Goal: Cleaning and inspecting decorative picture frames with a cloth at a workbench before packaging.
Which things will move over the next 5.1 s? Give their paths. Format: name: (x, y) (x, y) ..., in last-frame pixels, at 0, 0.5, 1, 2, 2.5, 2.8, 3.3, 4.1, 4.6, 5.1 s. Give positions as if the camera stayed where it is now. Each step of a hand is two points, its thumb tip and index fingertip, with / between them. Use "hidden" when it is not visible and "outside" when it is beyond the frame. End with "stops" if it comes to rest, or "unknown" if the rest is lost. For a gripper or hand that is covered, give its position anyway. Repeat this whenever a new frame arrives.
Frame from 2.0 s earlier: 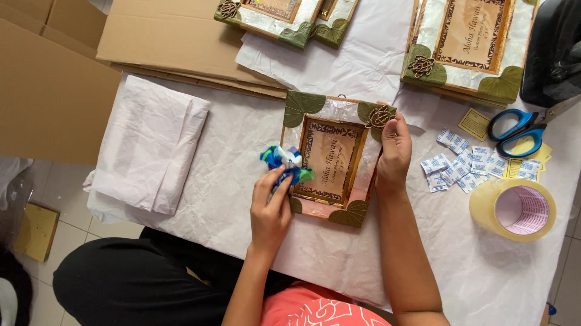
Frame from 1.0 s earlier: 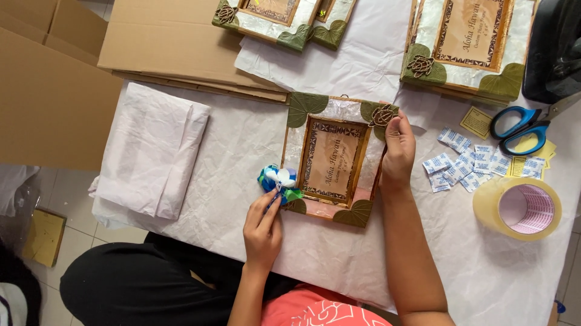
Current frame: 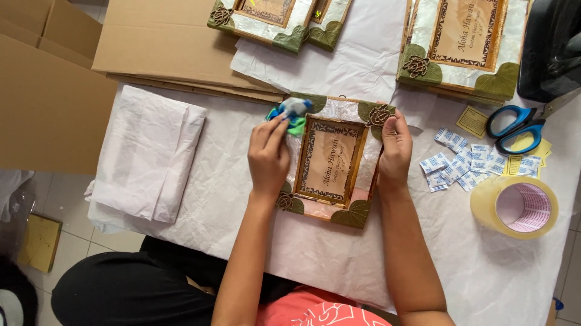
blue, green and white cloth: (290, 114) (316, 93) (279, 99) (299, 96) (280, 126) (292, 127) (288, 142) (283, 158) (285, 160) (259, 168)
left hand: (281, 133)/(288, 122) (323, 122)/(333, 100) (271, 122)/(276, 104) (302, 120)/(303, 95) (276, 123)/(274, 100) (289, 144)/(291, 120) (286, 154)/(293, 132) (278, 171)/(287, 152) (279, 173)/(292, 156) (254, 181)/(266, 163)

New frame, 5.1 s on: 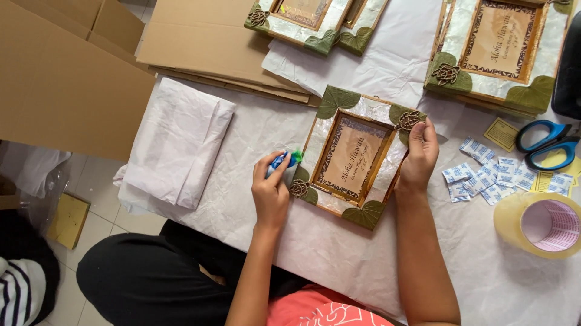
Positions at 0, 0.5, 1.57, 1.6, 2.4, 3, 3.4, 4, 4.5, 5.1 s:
blue, green and white cloth: (285, 162) (304, 180) (312, 186) (312, 184) (355, 193) (355, 179) (328, 152) (355, 172) (361, 160) (330, 104)
left hand: (279, 175)/(293, 158) (292, 184)/(310, 176) (305, 200)/(317, 187) (305, 199)/(316, 184) (346, 210)/(363, 201) (363, 208)/(367, 184) (334, 182)/(343, 165) (354, 188)/(365, 178) (359, 171)/(362, 162) (328, 113)/(339, 103)

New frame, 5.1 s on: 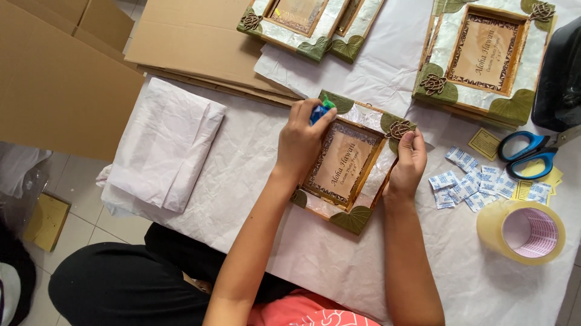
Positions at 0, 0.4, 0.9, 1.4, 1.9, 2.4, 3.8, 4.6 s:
blue, green and white cloth: (321, 110) (323, 111) (318, 113) (316, 116) (290, 125) (320, 122) (333, 114) (294, 153)
left hand: (320, 120)/(330, 110) (326, 121)/(334, 112) (321, 120)/(327, 117) (319, 123)/(325, 116) (290, 130)/(298, 129) (317, 132)/(325, 125) (327, 118)/(338, 107) (296, 154)/(304, 144)

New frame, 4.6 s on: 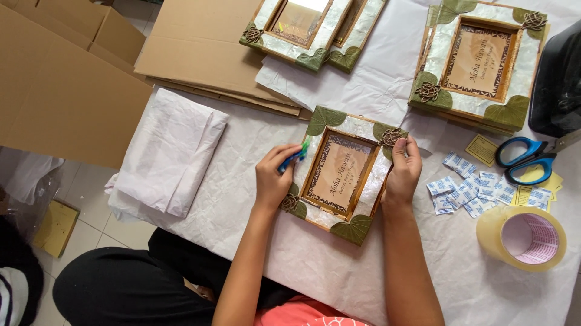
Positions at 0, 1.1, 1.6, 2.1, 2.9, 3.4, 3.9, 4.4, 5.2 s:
blue, green and white cloth: (294, 156) (286, 183) (262, 182) (282, 192) (288, 192) (278, 194) (274, 191) (268, 189) (270, 194)
left hand: (296, 157)/(303, 147) (289, 183)/(291, 174) (270, 180)/(266, 170) (278, 197)/(288, 192) (288, 195)/(293, 189) (280, 192)/(285, 188) (280, 190)/(276, 185) (270, 187)/(270, 184) (271, 194)/(274, 190)

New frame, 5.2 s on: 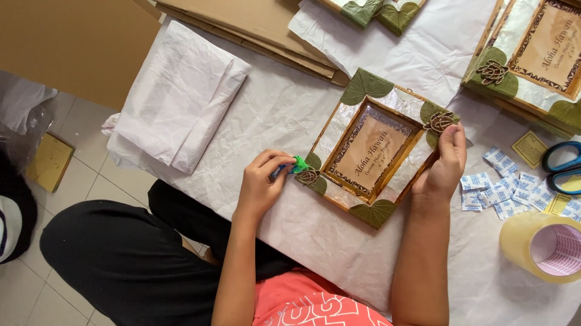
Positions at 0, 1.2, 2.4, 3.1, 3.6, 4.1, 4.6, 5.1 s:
blue, green and white cloth: (290, 167) (323, 203) (321, 195) (324, 189) (332, 196) (342, 195) (354, 205) (369, 204)
left hand: (291, 167)/(296, 164) (312, 203)/(323, 208) (315, 202)/(322, 198) (321, 198)/(327, 191) (330, 205)/(336, 197) (341, 204)/(347, 193) (350, 216)/(360, 209) (368, 214)/(376, 209)

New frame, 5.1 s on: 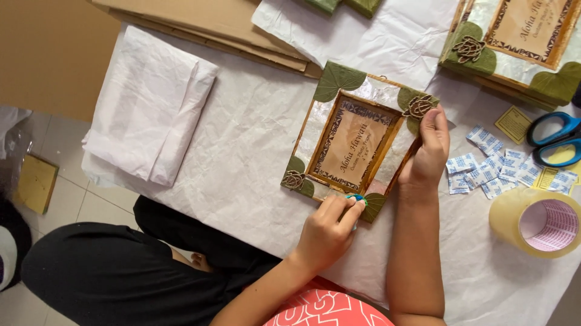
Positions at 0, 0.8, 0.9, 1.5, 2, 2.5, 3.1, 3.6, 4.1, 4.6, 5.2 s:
blue, green and white cloth: (355, 199) (370, 201) (372, 203) (407, 164) (422, 144) (412, 166) (421, 149) (433, 118) (434, 121) (438, 111) (427, 99)
left hand: (354, 209)/(362, 203) (365, 208)/(375, 206) (364, 213)/(376, 209) (401, 176)/(412, 169) (410, 156)/(426, 147) (405, 175)/(418, 166) (414, 163)/(427, 153) (420, 131)/(434, 123) (422, 136)/(436, 128) (426, 130)/(442, 125) (411, 111)/(432, 100)
right hand: (435, 114)/(435, 101) (439, 116)/(433, 103) (443, 115)/(430, 97) (454, 113)/(438, 95) (459, 111)/(438, 92) (463, 115)/(441, 95) (466, 113)/(440, 92) (464, 114)/(435, 94) (466, 116)/(435, 95) (461, 115)/(434, 95) (441, 115)/(432, 98)

